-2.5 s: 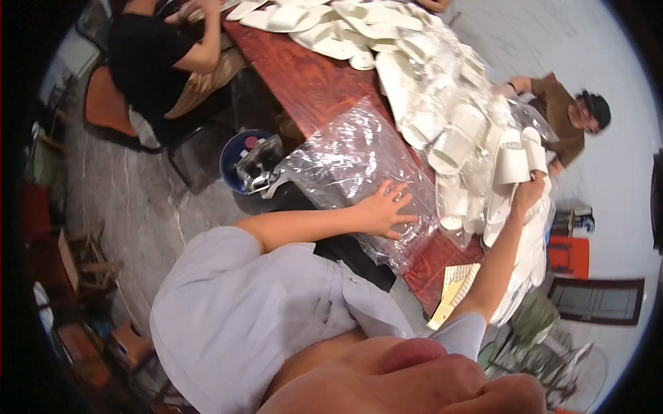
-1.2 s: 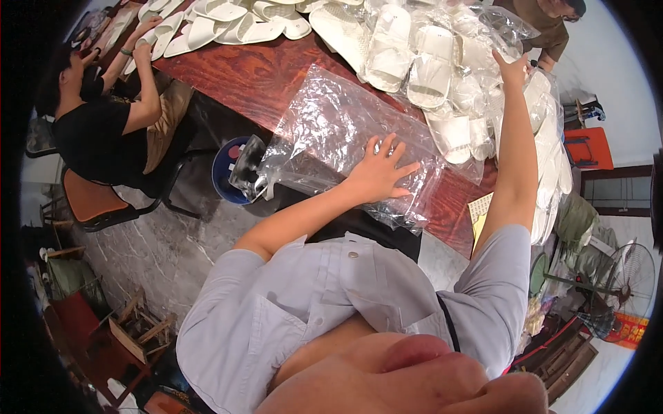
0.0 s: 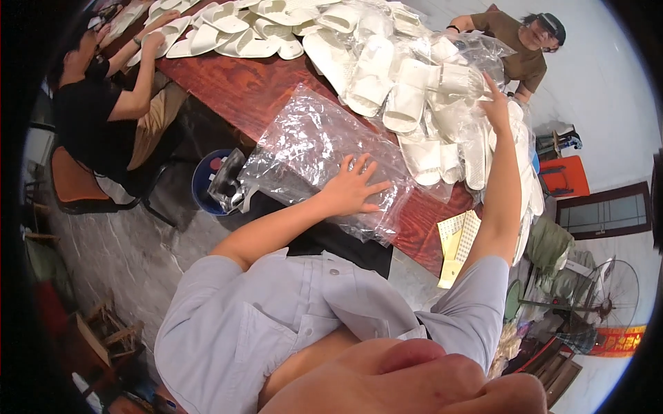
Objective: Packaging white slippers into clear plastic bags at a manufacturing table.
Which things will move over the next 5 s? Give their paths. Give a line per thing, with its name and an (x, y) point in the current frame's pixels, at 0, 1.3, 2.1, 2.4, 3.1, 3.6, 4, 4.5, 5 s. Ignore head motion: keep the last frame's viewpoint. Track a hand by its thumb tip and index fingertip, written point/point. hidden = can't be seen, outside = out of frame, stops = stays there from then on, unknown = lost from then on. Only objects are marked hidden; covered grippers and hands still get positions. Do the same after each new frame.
clear plastic bag: hidden (537, 124) (583, 173) (572, 214) (470, 109) (376, 206) (325, 138) (273, 132) (372, 165)
left hand: (377, 210)/(390, 185) (376, 210)/(390, 184) (383, 209)/(397, 184) (373, 202)/(386, 177) (384, 202)/(397, 178) (378, 204)/(388, 180) (373, 193)/(386, 175) (373, 205)/(387, 182) (368, 205)/(383, 182)
right hand: (479, 103)/(485, 74) (559, 116)/(546, 90) (608, 198)/(610, 186) (598, 194)/(595, 177) (521, 145)/(497, 127) (416, 224)/(420, 219) (358, 197)/(362, 199) (304, 180)/(307, 175) (332, 209)/(349, 164)

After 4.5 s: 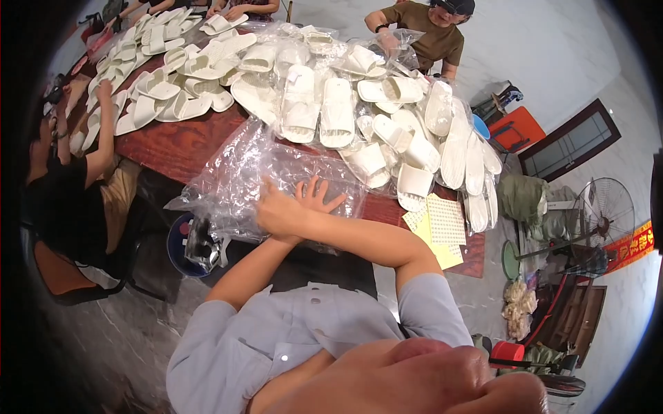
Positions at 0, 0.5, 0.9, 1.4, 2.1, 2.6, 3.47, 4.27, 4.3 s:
clear plastic bag: (228, 181) (325, 187) (312, 182) (285, 176) (275, 188) (288, 192) (282, 211) (298, 206) (298, 204)
left hand: (340, 221)/(346, 196) (334, 222)/(342, 197) (318, 215)/(319, 191) (311, 243)/(315, 209) (220, 192)/(227, 170) (309, 172)/(311, 150) (321, 211)/(318, 186) (239, 161)/(229, 154) (239, 158)/(229, 149)
right hand: (268, 218)/(270, 212) (302, 235)/(304, 190) (309, 216)/(312, 181) (308, 208)/(311, 175) (318, 233)/(315, 207) (322, 255)/(317, 232) (318, 176)/(319, 166) (327, 185)/(315, 169) (327, 181)/(315, 164)

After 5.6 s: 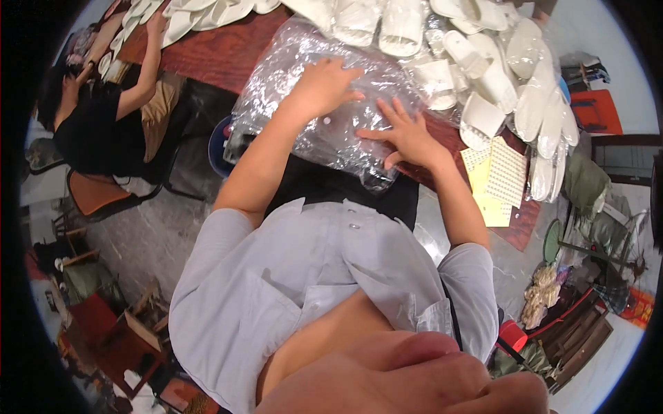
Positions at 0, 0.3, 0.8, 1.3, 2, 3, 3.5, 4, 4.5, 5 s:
white slipper, size 41: (479, 116) (479, 116) (479, 116) (479, 116) (498, 103) (325, 93) (334, 98) (332, 107) (334, 116) (339, 108)
white slipper, size 42: hidden hidden hidden (547, 85) (528, 144) (380, 62) (376, 64) (378, 72) stops
left hand: (357, 101)/(362, 75) (373, 109)/(376, 91) (376, 113)/(381, 93) (375, 110)/(384, 87) (386, 119)/(384, 90) (356, 95)/(366, 92) (397, 170)/(408, 156) (409, 198)/(419, 193) (345, 86)/(347, 52) (359, 82)/(359, 45)
right hand: (390, 168)/(361, 134) (396, 164)/(371, 132) (498, 104)/(484, 90) (530, 97)/(519, 74) (528, 115)/(526, 113) (371, 66)/(367, 65) (362, 82)/(362, 83) (388, 113)/(387, 104) (382, 146)/(379, 130) (382, 144)/(381, 129)

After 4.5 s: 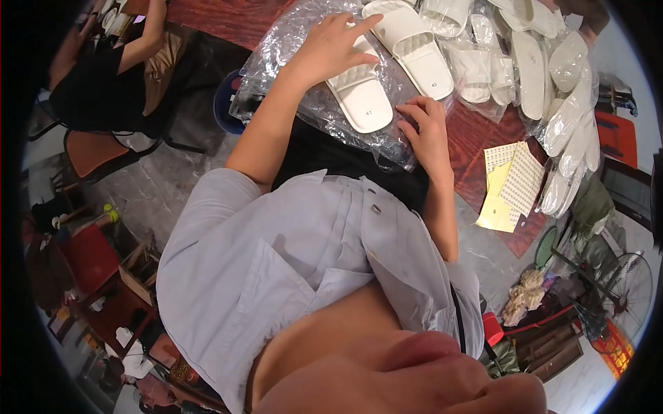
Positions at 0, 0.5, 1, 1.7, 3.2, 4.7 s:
white slipper, size 41: (355, 85) (362, 76) (367, 79) (370, 80) (372, 78) (376, 79)
left hand: (374, 55)/(382, 19) (390, 53)/(397, 14) (403, 48)/(401, 14) (400, 46)/(401, 16) (399, 50)/(402, 17) (392, 42)/(393, 14)
right hand: (403, 126)/(403, 109) (404, 123)/(405, 108) (428, 101)/(428, 94) (435, 91)/(439, 86) (436, 88)/(441, 86) (412, 129)/(420, 120)

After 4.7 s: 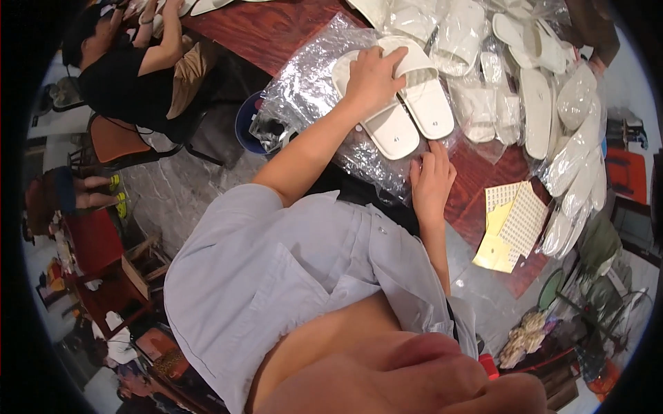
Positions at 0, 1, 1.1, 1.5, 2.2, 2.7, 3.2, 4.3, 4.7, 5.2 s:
white slipper, size 41: (381, 114) outside outside (230, 3) (230, 3) hidden hidden hidden hidden hidden
pair of white slippers: (437, 29) (437, 29) (437, 29) (437, 29) (438, 2) (419, 93) (369, 121) (367, 104) (372, 104) (393, 114)
clear plastic bag: (437, 29) (437, 29) (437, 29) (437, 29) (444, 7) (429, 98) (383, 123) (370, 104) (374, 98) (368, 96)
left hand: (402, 77)/(405, 50) outside outside (445, 38)/(446, 10) outside (379, 76)/(371, 55) (375, 100)/(400, 85) (332, 40)/(337, 38) (338, 45)/(343, 32) (330, 28)/(333, 19)
right hand: (416, 164)/(424, 155) (417, 171)/(416, 147) (417, 172)/(416, 148) (416, 165)/(415, 142) (412, 160)/(413, 137) (413, 159)/(415, 141) (415, 160)/(416, 142) (405, 160)/(392, 134) (366, 117)/(370, 109) (391, 120)/(393, 113)

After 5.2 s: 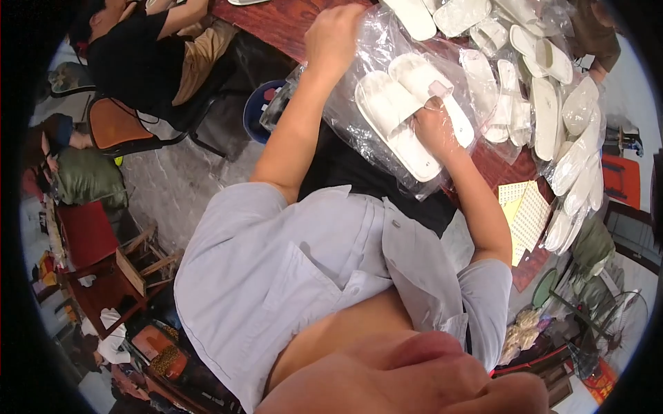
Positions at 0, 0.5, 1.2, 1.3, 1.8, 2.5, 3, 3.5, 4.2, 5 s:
pair of white slippers: (414, 112) (424, 113) (431, 109) (440, 106) (448, 107) (447, 114) (447, 115) (447, 115) (448, 117) (564, 181)
clear plastic bag: (399, 93) (388, 99) (394, 97) (403, 98) (411, 99) (413, 103) (406, 105) (405, 101) (394, 99) (420, 105)
left hand: (365, 23)/(367, 15) (372, 26)/(367, 6) (386, 31)/(388, 31) (392, 26)/(392, 27) (394, 28)/(390, 19) (362, 66)/(349, 50) (339, 75)/(337, 68) (401, 5)/(398, 2) (429, 80)/(435, 64) (442, 98)/(450, 76)
right hand: (410, 118)/(412, 112) (420, 119)/(423, 113) (427, 114)/(434, 109) (435, 110)/(440, 106) (447, 111)/(454, 108) (445, 120)/(450, 119) (445, 122)/(451, 117) (444, 119)/(447, 111) (443, 120)/(447, 119) (541, 192)/(550, 175)

